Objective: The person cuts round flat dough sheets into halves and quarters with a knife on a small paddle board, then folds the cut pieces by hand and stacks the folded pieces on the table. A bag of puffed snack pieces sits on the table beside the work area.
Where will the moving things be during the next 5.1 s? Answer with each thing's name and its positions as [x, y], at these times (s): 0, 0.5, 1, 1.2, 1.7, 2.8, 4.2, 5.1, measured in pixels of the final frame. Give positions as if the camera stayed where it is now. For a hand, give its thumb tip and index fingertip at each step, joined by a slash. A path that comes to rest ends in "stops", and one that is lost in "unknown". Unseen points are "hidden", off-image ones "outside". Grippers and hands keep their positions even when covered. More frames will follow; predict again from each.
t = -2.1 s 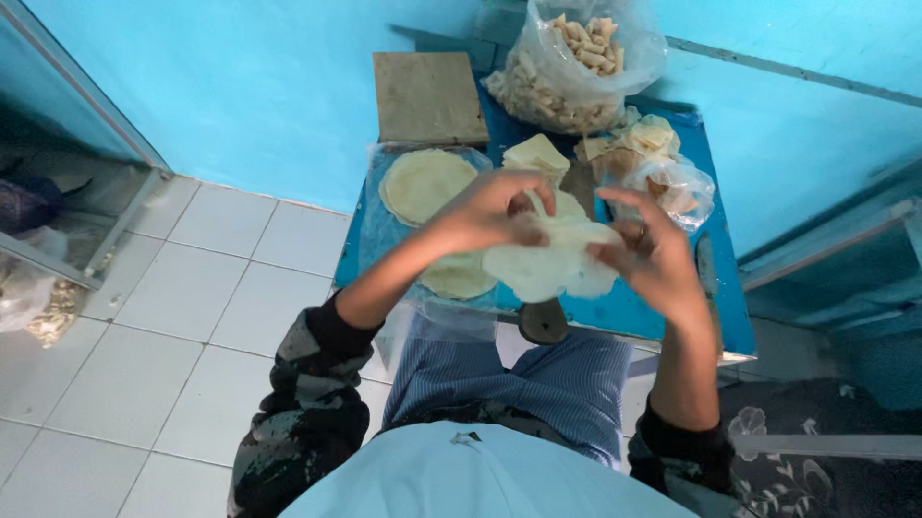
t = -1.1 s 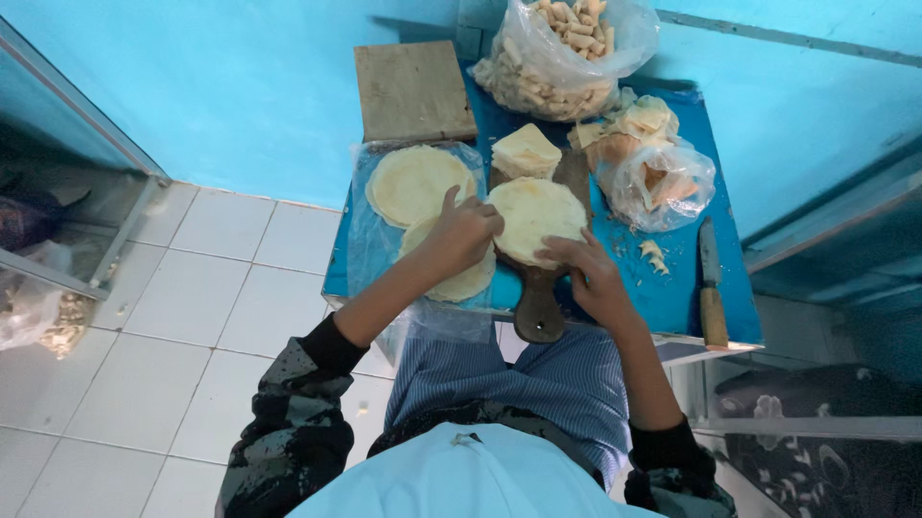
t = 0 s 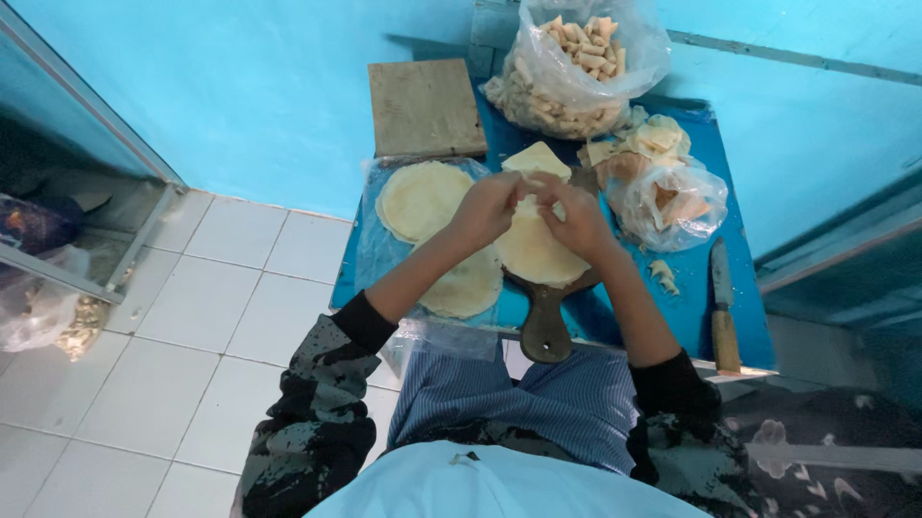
thin round dough sheet: [462, 282] [462, 282] [462, 282] [462, 282] [462, 282] [455, 264] [468, 315] [475, 330]
left hand: [510, 203]/[516, 195] [518, 212]/[517, 195] [518, 217]/[524, 212] [523, 207]/[522, 206] [487, 220]/[485, 209] [469, 296]/[470, 289] [473, 311]/[475, 302] [485, 337]/[475, 321]
right hand: [540, 212]/[538, 186] [547, 216]/[540, 182] [548, 220]/[549, 187] [550, 208]/[554, 195] [561, 213]/[557, 182] [555, 255]/[568, 230] [480, 316]/[505, 258] [499, 322]/[511, 283]

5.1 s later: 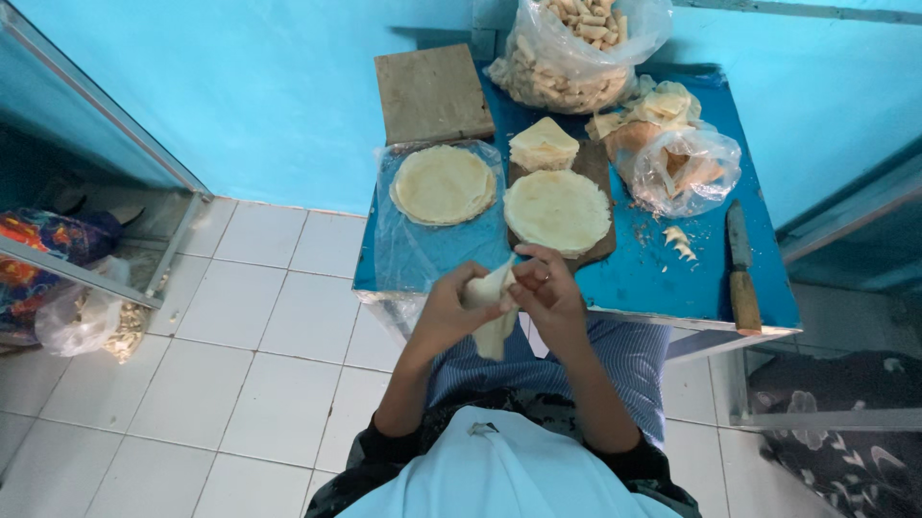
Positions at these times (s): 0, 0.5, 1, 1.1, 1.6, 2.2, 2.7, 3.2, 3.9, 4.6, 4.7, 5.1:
thin round dough sheet: [493, 305] [500, 304] [577, 285] [586, 287] [580, 243] [570, 212] [569, 202] [568, 196] [579, 196] [565, 204] stops
thin round dough sheet: [488, 308] [488, 308] [436, 260] [456, 242] [465, 253] [465, 253] [465, 253] [465, 253] [465, 253] [465, 253] [465, 253] [457, 253]
left hand: [501, 305]/[490, 290] [490, 301]/[493, 293] [435, 237]/[429, 233] [469, 251]/[447, 241] [548, 246]/[537, 231] [539, 189]/[542, 177] [540, 192]/[542, 170] [544, 207]/[544, 202] [526, 222]/[529, 211] [531, 185]/[529, 186] [530, 181]/[528, 181] [462, 240]/[452, 224]
right hand: [513, 290]/[523, 251] [506, 303]/[529, 245] [580, 278]/[606, 234] [586, 283]/[610, 235] [602, 254]/[612, 202] [591, 197]/[601, 159] [584, 204]/[597, 162] [583, 215]/[575, 181] [577, 247]/[572, 211] [584, 186]/[582, 160] [583, 185]/[580, 156] [576, 185]/[581, 150]

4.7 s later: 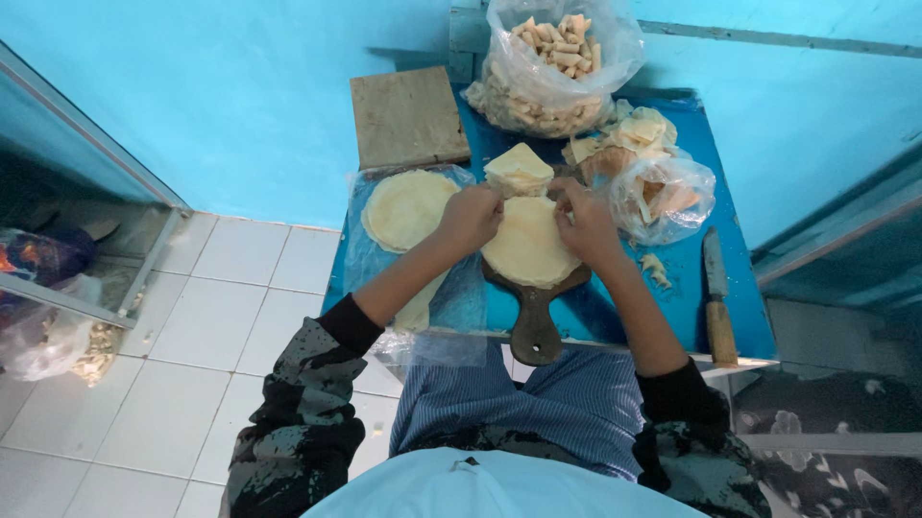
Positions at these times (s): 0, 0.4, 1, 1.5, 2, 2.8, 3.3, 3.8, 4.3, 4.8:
knife with wooden handle: [716, 298] [716, 298] [716, 298] [716, 298] [716, 298] [716, 298] [716, 298] [721, 304] [553, 277] [552, 280]
thin round dough sheet: [415, 304] [419, 291] [488, 314] [558, 171] [536, 233] [532, 236] [535, 238] [535, 238] hidden hidden
left hand: [502, 210]/[500, 210] [433, 270]/[423, 253] [485, 280]/[485, 270] [522, 168]/[519, 162] [491, 254]/[491, 247] [511, 270]/[518, 237] [530, 271]/[538, 219] [527, 259]/[534, 209] [518, 254]/[514, 199] [518, 257]/[514, 201]
right hand: [555, 215]/[552, 186] [548, 216]/[551, 182] [507, 308]/[503, 235] [597, 192]/[611, 145] [566, 260]/[571, 240] [563, 278]/[565, 246] [649, 285]/[687, 251] [710, 298]/[733, 272] [537, 278]/[550, 232] [532, 279]/[547, 234]

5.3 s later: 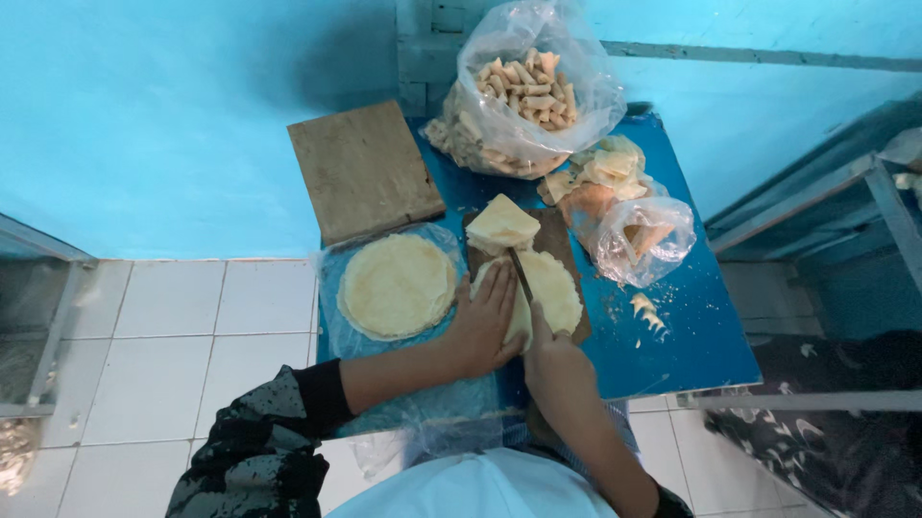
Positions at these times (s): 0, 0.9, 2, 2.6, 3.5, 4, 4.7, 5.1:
knife with wooden handle: [534, 309] [548, 332] [555, 341] [549, 340] [572, 376] [569, 381] [577, 393] [586, 393]
right hand: [533, 348]/[543, 302] [548, 365]/[553, 320] [554, 378]/[556, 332] [545, 376]/[551, 327] [567, 402]/[568, 350] [559, 402]/[565, 353] [564, 401]/[567, 355] [563, 405]/[571, 358]

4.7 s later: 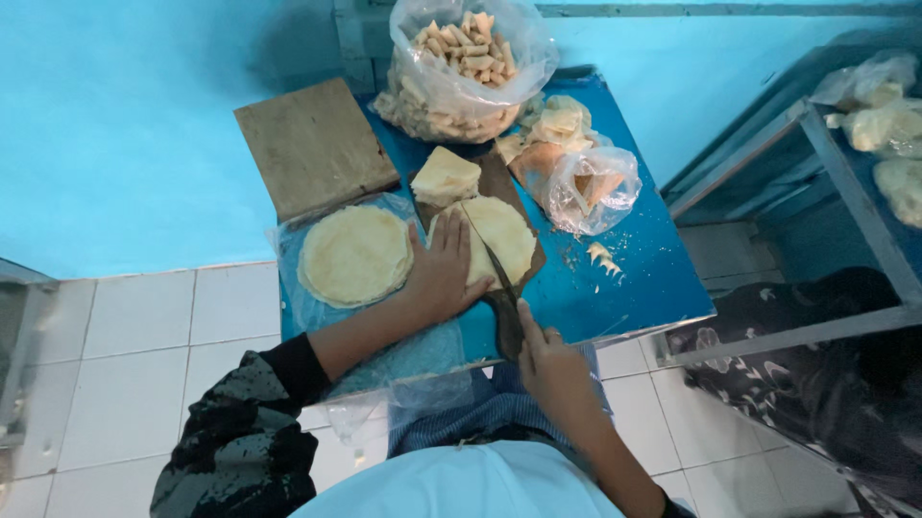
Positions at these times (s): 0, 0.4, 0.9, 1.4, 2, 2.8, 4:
knife with wooden handle: [516, 304] [522, 292] [552, 324] [700, 262] [692, 190] stops
stack of dough sheets: [483, 245] [483, 245] [483, 245] [483, 245] [493, 246] [482, 260] [505, 250]
half-round stack of dough sheets: hidden hidden hidden hidden [516, 241] [546, 246] [507, 243]
left hand: [490, 278]/[462, 219] [490, 281]/[462, 221] [492, 286]/[466, 222] [489, 282]/[464, 217] [477, 243]/[455, 207] [481, 251]/[469, 234] [484, 245]/[475, 238]
right hand: [526, 343]/[524, 297] [525, 346]/[527, 299] [552, 402]/[552, 344] [674, 308]/[705, 268] [504, 236]/[499, 189] [544, 245]/[531, 216] [529, 226]/[525, 217]

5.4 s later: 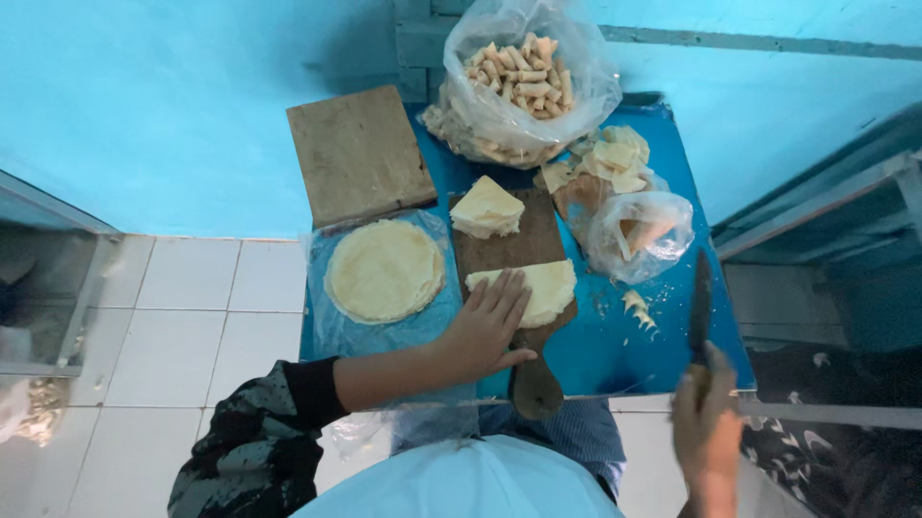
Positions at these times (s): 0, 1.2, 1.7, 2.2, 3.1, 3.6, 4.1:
knife with wooden handle: [699, 345] [536, 318] [558, 336] [552, 339] [533, 341] [539, 357] [558, 369]
left hand: [533, 358]/[524, 290] [531, 359]/[519, 290] [532, 372]/[522, 299] [529, 369]/[519, 303] [525, 374]/[520, 317] stops
right hand: [691, 376]/[706, 351] [538, 369]/[546, 315] [549, 381]/[557, 324] [546, 380]/[555, 327] [527, 372]/[542, 324] [535, 376]/[546, 323] [548, 389]/[554, 337]

